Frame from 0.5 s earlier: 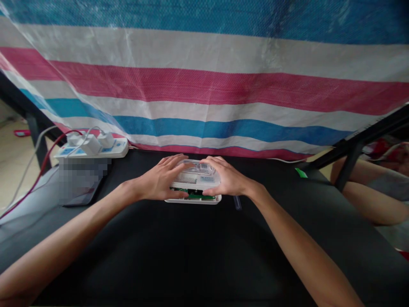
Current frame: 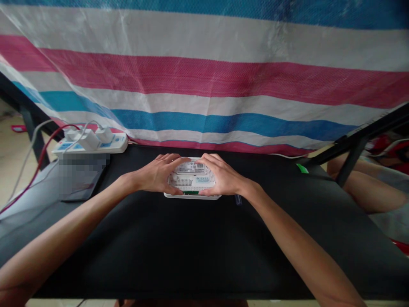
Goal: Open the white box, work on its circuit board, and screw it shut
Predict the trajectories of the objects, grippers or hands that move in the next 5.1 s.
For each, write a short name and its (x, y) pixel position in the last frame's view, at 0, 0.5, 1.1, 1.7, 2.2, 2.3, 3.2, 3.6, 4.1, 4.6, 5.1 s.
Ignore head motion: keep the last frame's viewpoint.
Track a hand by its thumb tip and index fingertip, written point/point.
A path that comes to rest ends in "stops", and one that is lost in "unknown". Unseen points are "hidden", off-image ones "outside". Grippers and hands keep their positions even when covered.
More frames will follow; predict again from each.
left hand: (180, 192)/(190, 160) (181, 193)/(188, 164) (181, 197)/(190, 166) (181, 197)/(190, 167) (182, 196)/(191, 166) (182, 197)/(192, 166) (179, 198)/(191, 167) (175, 197)/(190, 167) (175, 198)/(188, 168) (174, 187)/(182, 169) (180, 184)/(183, 165)
right hand: (200, 195)/(194, 163) (203, 198)/(195, 160) (202, 202)/(194, 164) (204, 202)/(194, 164) (205, 200)/(195, 163) (204, 201)/(195, 163) (204, 201)/(195, 163) (204, 202)/(196, 164) (204, 201)/(197, 164) (199, 192)/(198, 165) (201, 185)/(197, 161)

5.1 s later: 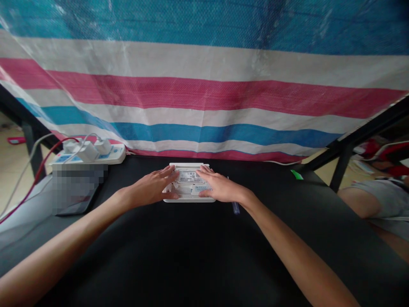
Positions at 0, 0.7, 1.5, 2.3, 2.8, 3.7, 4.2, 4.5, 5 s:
purple-handled screwdriver: (235, 207) (235, 207) (235, 207) (227, 188) (189, 175) (202, 177) (198, 180) (188, 173) (191, 176)
left hand: (178, 194)/(180, 175) (185, 198)/(190, 173) (196, 186)/(197, 169) (197, 183)/(198, 174) (193, 176)/(191, 183) (194, 179)/(193, 183) (193, 180)/(194, 182) (193, 174)/(182, 183) (193, 178)/(183, 185)
right hand: (198, 194)/(194, 171) (209, 186)/(201, 178) (228, 174)/(231, 179) (222, 174)/(227, 181) (225, 155)/(222, 163) (209, 178)/(202, 177) (204, 173)/(206, 184) (227, 187)/(235, 190) (226, 191)/(228, 194)

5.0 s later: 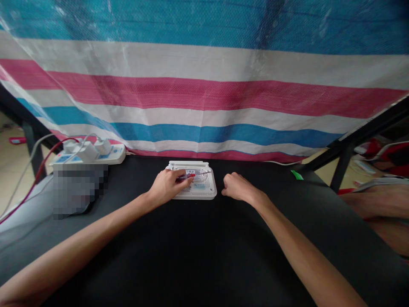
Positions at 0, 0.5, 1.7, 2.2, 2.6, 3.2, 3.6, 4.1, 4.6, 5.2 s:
purple-handled screwdriver: (190, 177) (190, 178) (189, 179) (187, 172) (187, 173) (195, 163) (214, 157) (221, 163) (218, 167) (218, 168)
left hand: (193, 178)/(183, 185) (193, 179)/(183, 187) (192, 180)/(182, 187) (187, 174)/(187, 173) (186, 174)/(187, 174) (200, 165)/(202, 154) (200, 180)/(201, 179) (199, 180)/(196, 187) (198, 182)/(194, 186) (199, 185)/(195, 184)
right hand: (226, 191)/(228, 194) (215, 167)/(215, 165) (210, 176)/(209, 177) (208, 175)/(208, 172) (209, 172)/(204, 172) (194, 179)/(198, 180) (204, 167)/(207, 170) (209, 164)/(210, 169) (207, 168)/(208, 172) (205, 170)/(206, 175)

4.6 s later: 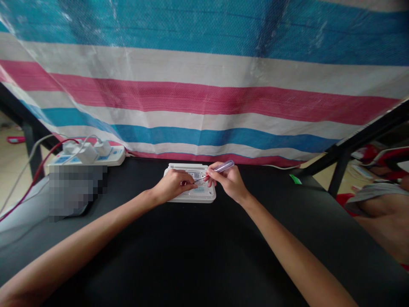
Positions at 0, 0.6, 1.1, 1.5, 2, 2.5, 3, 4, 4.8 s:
purple-handled screwdriver: (218, 171) (217, 172) (224, 163) (221, 164) (213, 157) (214, 158) (213, 159) (216, 160) (215, 162)
left hand: (198, 185)/(193, 189) (199, 188)/(194, 187) (197, 189)/(197, 176) unknown
right hand: (207, 171)/(207, 175) (205, 173)/(205, 178) (214, 162)/(216, 167) (211, 164)/(214, 171) (210, 148)/(204, 152) (217, 148)/(208, 155) (216, 148)/(208, 157) (209, 161)/(211, 163) (207, 163)/(209, 161)

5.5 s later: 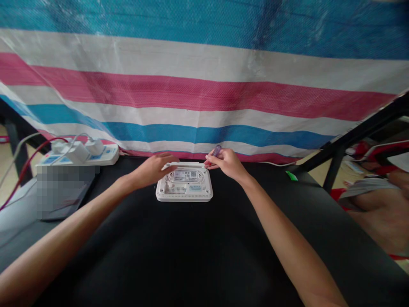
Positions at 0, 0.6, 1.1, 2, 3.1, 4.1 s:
purple-handled screwdriver: (215, 153) (218, 154) (221, 162) (209, 169) (225, 173) (216, 180)
left hand: (175, 167)/(179, 165) (157, 183)/(157, 185) (186, 167)/(180, 172) (188, 168)/(184, 175) (188, 198)/(189, 175) (186, 199)/(188, 174)
right hand: (203, 156)/(207, 159) (206, 155)/(208, 158) (211, 160)/(208, 160) (201, 168)/(197, 168) (214, 173)/(214, 177) (209, 178)/(213, 183)

